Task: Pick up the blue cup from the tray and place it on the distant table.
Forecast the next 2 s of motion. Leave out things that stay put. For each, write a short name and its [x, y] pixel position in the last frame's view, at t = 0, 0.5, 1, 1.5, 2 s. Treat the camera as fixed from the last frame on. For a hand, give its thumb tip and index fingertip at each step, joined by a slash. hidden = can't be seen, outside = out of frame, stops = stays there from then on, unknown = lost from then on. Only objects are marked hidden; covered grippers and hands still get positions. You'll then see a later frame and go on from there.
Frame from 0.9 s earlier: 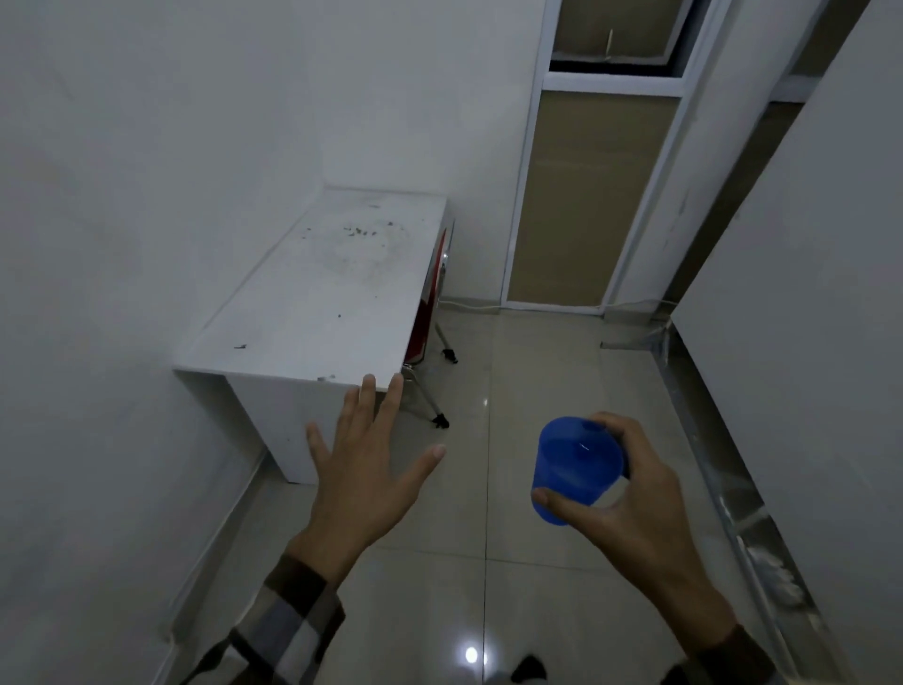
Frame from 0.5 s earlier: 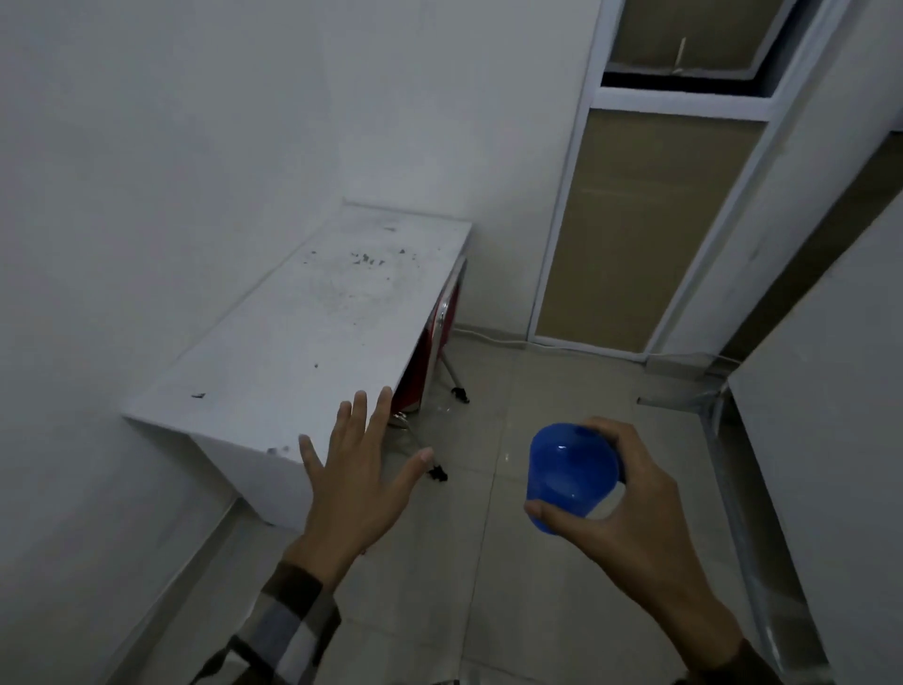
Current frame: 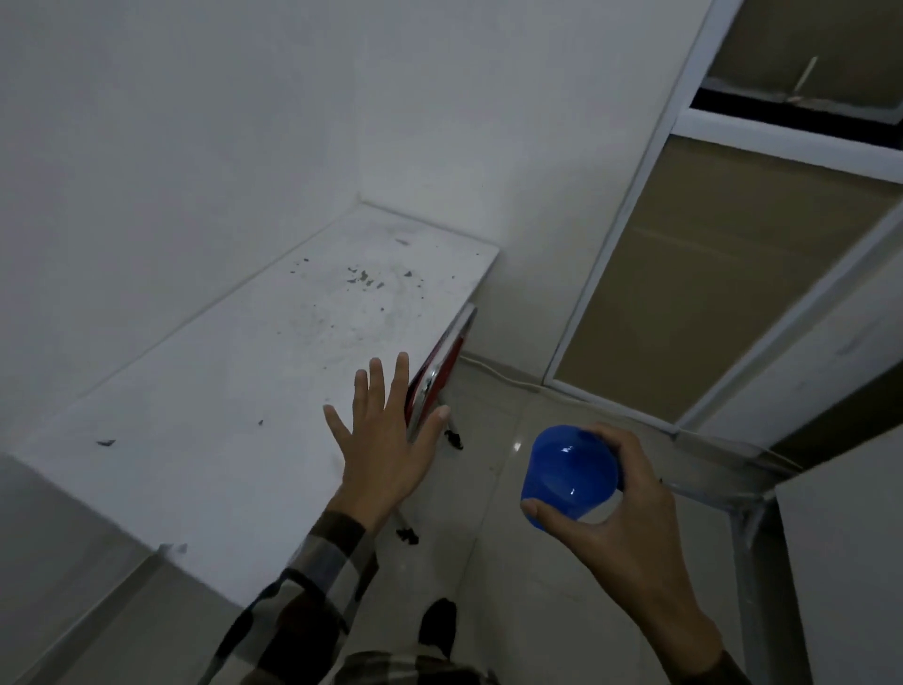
blue plastic cup: [570, 475] [544, 315] [518, 254] [403, 273] [350, 300]
left hand: [442, 407]/[396, 355] [453, 315]/[420, 299] [432, 312]/[393, 321] [429, 320]/[387, 325] [428, 325]/[386, 327]
right hand: [528, 516]/[571, 437] [525, 340]/[540, 297] [516, 277]/[505, 243] [404, 292]/[394, 262] [354, 315]/[344, 290]

